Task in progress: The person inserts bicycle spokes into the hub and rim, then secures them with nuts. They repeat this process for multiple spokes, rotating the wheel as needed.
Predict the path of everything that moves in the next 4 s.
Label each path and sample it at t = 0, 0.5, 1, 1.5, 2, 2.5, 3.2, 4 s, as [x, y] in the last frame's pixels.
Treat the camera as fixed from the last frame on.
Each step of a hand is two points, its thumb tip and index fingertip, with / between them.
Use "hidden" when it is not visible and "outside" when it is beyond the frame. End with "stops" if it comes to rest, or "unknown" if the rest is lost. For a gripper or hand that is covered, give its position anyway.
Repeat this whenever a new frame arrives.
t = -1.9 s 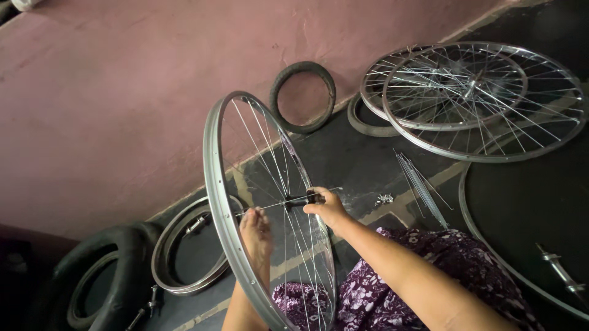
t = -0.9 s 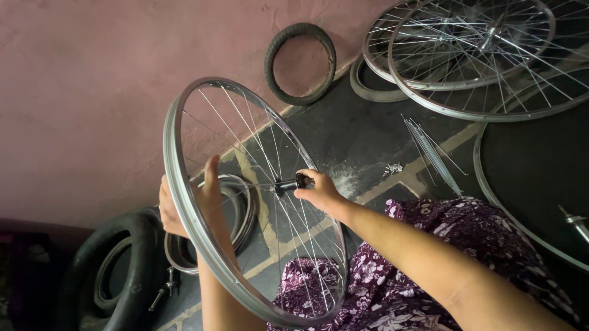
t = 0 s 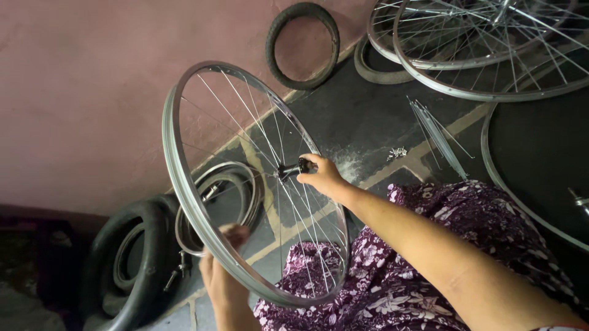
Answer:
partly laced bicycle wheel with black hub: [262, 182] [263, 180] [259, 180] [251, 180] [244, 183] [255, 179] [282, 177] [291, 170]
left hand: [225, 239]/[231, 225] [269, 257]/[245, 228] [278, 276]/[259, 244] [284, 293]/[284, 288] [277, 308]/[273, 308] [283, 292]/[280, 285] [332, 202]/[324, 195] [360, 204]/[359, 197]
right hand: [297, 178]/[298, 157] [295, 177]/[283, 171] [290, 190]/[283, 185] [405, 160]/[398, 150] [387, 171]/[385, 170] [392, 149]/[394, 148] [360, 276]/[362, 270] [389, 271]/[388, 267]

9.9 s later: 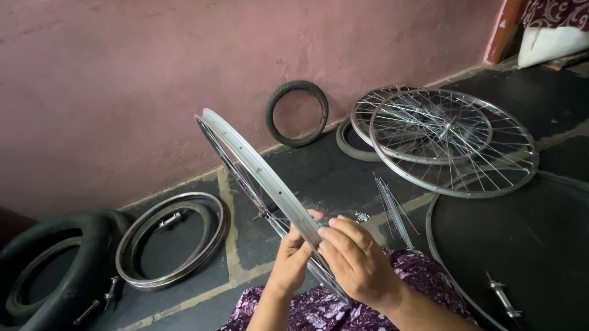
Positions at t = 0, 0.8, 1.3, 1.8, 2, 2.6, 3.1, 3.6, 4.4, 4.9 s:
partly laced bicycle wheel with black hub: [274, 204] [275, 204] [273, 204] [273, 205] [272, 205] [263, 196] [252, 206] [263, 202] [242, 223] [236, 222]
left hand: [315, 240]/[323, 230] [319, 245]/[322, 235] [312, 244]/[321, 229] [311, 245]/[325, 242] [310, 243]/[322, 227] [282, 235]/[287, 215] [264, 254]/[219, 232] [261, 288]/[243, 249] [211, 327]/[212, 313] [206, 330]/[208, 318]
right hand: [319, 251]/[322, 238] [333, 289]/[346, 259] [332, 289]/[343, 260] [330, 291]/[340, 264] [329, 291]/[339, 264] [305, 286]/[307, 245] outside/[260, 299] [297, 325]/[291, 317] [394, 232]/[394, 232] [377, 230]/[380, 225]

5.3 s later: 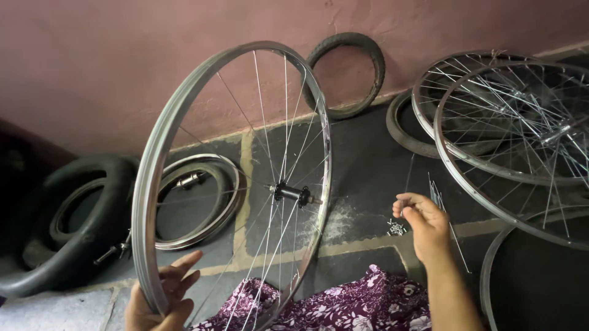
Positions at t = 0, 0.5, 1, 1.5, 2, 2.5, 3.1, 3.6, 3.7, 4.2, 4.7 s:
thin steel spoke: hidden [362, 194] [358, 199] [354, 198] [354, 198] [351, 197] [354, 194] [357, 194] [358, 194] [352, 194] [350, 193]
left hand: [187, 300]/[175, 271] [175, 299]/[165, 262] [172, 297]/[162, 262] [171, 299]/[162, 263] stops
right hand: [404, 208]/[401, 197] [457, 208]/[429, 205] [444, 207]/[418, 206] [436, 207]/[411, 206] [436, 206]/[410, 205] [430, 204]/[405, 203] [414, 198]/[404, 194] [408, 199]/[421, 189] [409, 199]/[424, 187] [409, 199]/[412, 186] [408, 198]/[403, 185]

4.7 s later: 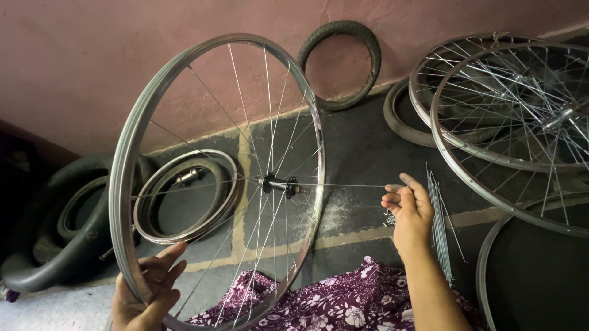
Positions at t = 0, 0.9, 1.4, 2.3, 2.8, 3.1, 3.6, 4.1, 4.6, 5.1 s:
partly laced bicycle wheel with black hub: [226, 184] [241, 184] [240, 186] [235, 192] [233, 194] [231, 193] [233, 198] [237, 197] [228, 200] [233, 189]
thin steel spoke: [346, 185] [267, 177] [270, 187] [257, 195] [257, 194] [239, 196] [218, 183] [223, 178] [225, 184] [225, 219]
left hand: [172, 293]/[159, 259] [191, 301]/[178, 267] [179, 282]/[168, 256] [149, 274]/[155, 246] [215, 197]/[223, 190] [202, 192]/[204, 191] [175, 171]/[163, 164] [217, 150]/[165, 151] [178, 153]/[181, 151] [113, 257]/[151, 248]
right hand: [405, 189]/[400, 176] [323, 229]/[330, 189] [328, 225]/[331, 185] [317, 230]/[320, 195] [318, 229]/[324, 195] [319, 230]/[326, 194] [318, 235]/[320, 199] [323, 238]/[321, 202] stops

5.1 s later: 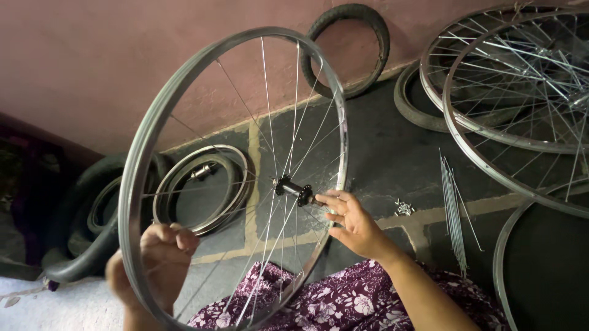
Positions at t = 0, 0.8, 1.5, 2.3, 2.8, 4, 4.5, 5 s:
partly laced bicycle wheel with black hub: [241, 182] [246, 184] [251, 188] [260, 181] [274, 174] [305, 170] [308, 168] [289, 184]
small silver spoke nut: hidden hidden [407, 195] [260, 217] [273, 219] hidden hidden hidden
left hand: [131, 249]/[165, 240] [165, 294]/[170, 271] [193, 268]/[190, 251] [227, 246]/[230, 233] [263, 271]/[257, 240] [318, 204]/[330, 203] [317, 192]/[324, 198] [300, 201]/[308, 200]
right hand: [331, 229]/[328, 192] [394, 197]/[397, 198] [407, 180]/[408, 178] [262, 216]/[259, 212] [278, 226]/[277, 224] [313, 309]/[313, 305] [321, 308]/[321, 304] [327, 296]/[326, 296]

